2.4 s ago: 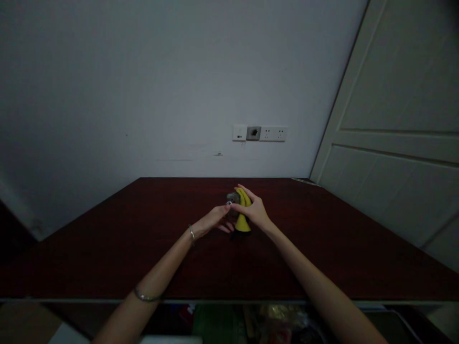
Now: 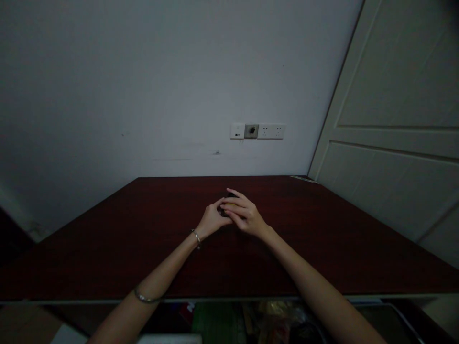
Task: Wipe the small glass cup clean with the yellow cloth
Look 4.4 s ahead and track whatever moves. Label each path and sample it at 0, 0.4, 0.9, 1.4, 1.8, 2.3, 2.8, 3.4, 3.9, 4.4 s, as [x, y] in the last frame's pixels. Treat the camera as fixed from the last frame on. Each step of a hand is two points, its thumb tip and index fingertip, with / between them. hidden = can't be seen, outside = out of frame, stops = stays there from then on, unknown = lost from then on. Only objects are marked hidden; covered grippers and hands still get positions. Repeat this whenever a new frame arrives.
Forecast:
yellow cloth: [234, 209] [240, 218] [239, 218] [241, 218] [243, 218] [241, 219] [239, 216] [237, 213] [238, 212] [241, 220]
right hand: [229, 214]/[220, 209] [237, 200]/[229, 195] [235, 202]/[228, 195] [236, 196]/[229, 192] [238, 193]/[232, 191] [236, 194]/[230, 193] [231, 206]/[223, 202] [229, 210]/[222, 205] [227, 211]/[220, 208] [230, 206]/[224, 201]

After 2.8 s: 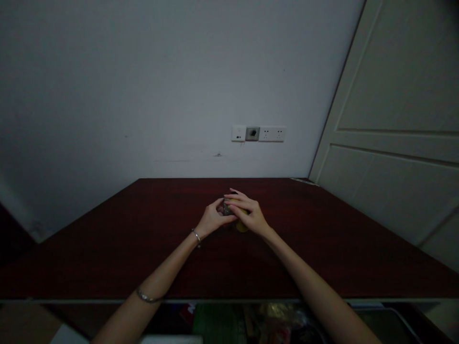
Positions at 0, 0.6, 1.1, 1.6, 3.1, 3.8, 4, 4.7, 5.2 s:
left hand: [237, 217]/[232, 203] [237, 221]/[233, 204] [236, 222]/[233, 204] [236, 214]/[234, 205] [235, 221]/[231, 207] [233, 208]/[232, 210] [230, 207]/[232, 208] [235, 221]/[229, 197] [238, 223]/[230, 196]
right hand: [233, 207]/[225, 203] [231, 211]/[224, 207] [229, 213]/[222, 210] [232, 207]/[226, 202] [229, 214]/[222, 212] [228, 226]/[229, 189] [229, 219]/[231, 187] [229, 208]/[232, 188] [233, 204]/[227, 200]

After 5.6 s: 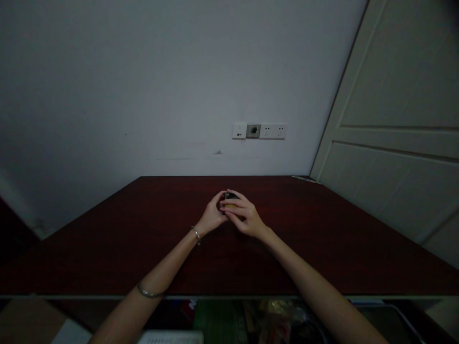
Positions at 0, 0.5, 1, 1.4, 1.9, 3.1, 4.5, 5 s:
yellow cloth: [235, 208] [241, 218] [236, 204] [244, 218] [242, 217] [244, 209] [234, 211] [229, 206]
left hand: [236, 215]/[228, 192] [238, 219]/[232, 195] [235, 216]/[229, 196] [239, 221]/[232, 195] [237, 215]/[233, 197] [221, 187]/[232, 200] unknown
right hand: [229, 214]/[220, 210] [234, 203]/[227, 199] [231, 208]/[222, 203] [238, 197]/[230, 195] [239, 198]/[231, 194] [239, 194]/[234, 184] [235, 211]/[228, 201] [235, 216]/[225, 207]

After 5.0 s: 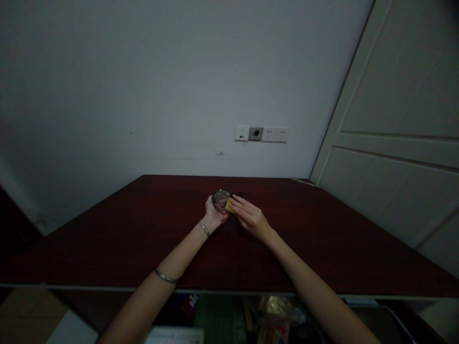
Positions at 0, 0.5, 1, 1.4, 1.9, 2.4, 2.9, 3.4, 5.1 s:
small glass cup: [221, 201] [226, 201] [231, 211] [231, 208] [223, 204] [225, 205] [229, 207] [226, 212] [225, 201]
yellow cloth: [232, 205] [228, 211] [236, 208] [244, 214] [231, 205] [233, 200] [234, 200] [249, 207] [244, 207]
left hand: [217, 195]/[224, 200] [219, 194]/[229, 202] [228, 194]/[236, 205] [227, 195]/[236, 206] [219, 194]/[228, 203] [221, 194]/[229, 204] [224, 195]/[232, 206] [223, 194]/[230, 208] [221, 193]/[228, 204]
right hand: [237, 215]/[228, 206] [233, 218]/[222, 210] [237, 207]/[230, 197] [241, 200]/[237, 192] [234, 212]/[225, 201] [236, 207]/[228, 197] [236, 202]/[228, 194] [231, 211]/[221, 201] [231, 216]/[220, 206]

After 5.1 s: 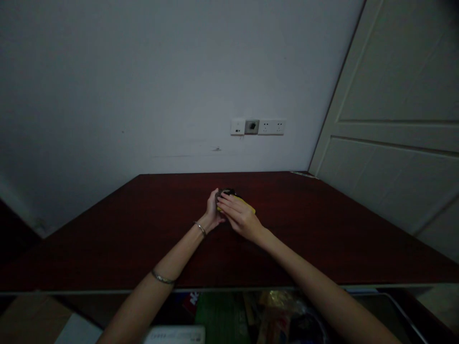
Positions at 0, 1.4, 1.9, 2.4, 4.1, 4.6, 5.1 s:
yellow cloth: [241, 203] [250, 206] [248, 207] [231, 193] [250, 208] [230, 196] [228, 197]
right hand: [228, 212]/[217, 203] [226, 207]/[216, 199] [223, 214]/[211, 206] [233, 191]/[226, 185] [223, 207]/[212, 198] [234, 201]/[224, 192] [230, 203]/[219, 194]

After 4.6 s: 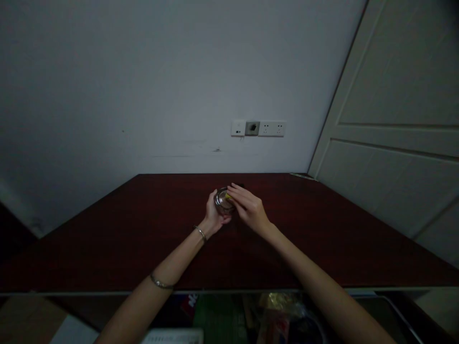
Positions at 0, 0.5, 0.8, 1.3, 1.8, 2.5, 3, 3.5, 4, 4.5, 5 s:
small glass cup: [223, 202] [222, 203] [221, 197] [222, 197] [230, 199] [235, 202] [238, 203] [241, 197] [239, 208] [241, 202] [237, 200]
yellow cloth: [230, 197] [229, 198] [241, 202] [236, 201] [240, 205] [243, 212] [242, 219] [245, 216] [250, 220] [250, 217] [244, 217]
left hand: [217, 191]/[227, 201] [218, 191]/[225, 201] [217, 191]/[225, 199] [217, 189]/[226, 200] [226, 190]/[233, 195] [244, 219]/[235, 188] [242, 221]/[239, 187] [244, 211]/[234, 191] [238, 224]/[242, 198] [239, 217]/[235, 191] [243, 216]/[236, 191]
right hand: [234, 202]/[225, 193] [230, 204]/[220, 195] [228, 214]/[215, 204] [233, 214]/[222, 203] [242, 192]/[238, 183] [244, 188]/[239, 183] [245, 190]/[242, 190] [254, 188]/[250, 184] [244, 189]/[238, 192] [247, 186]/[243, 186] [249, 189]/[247, 187]

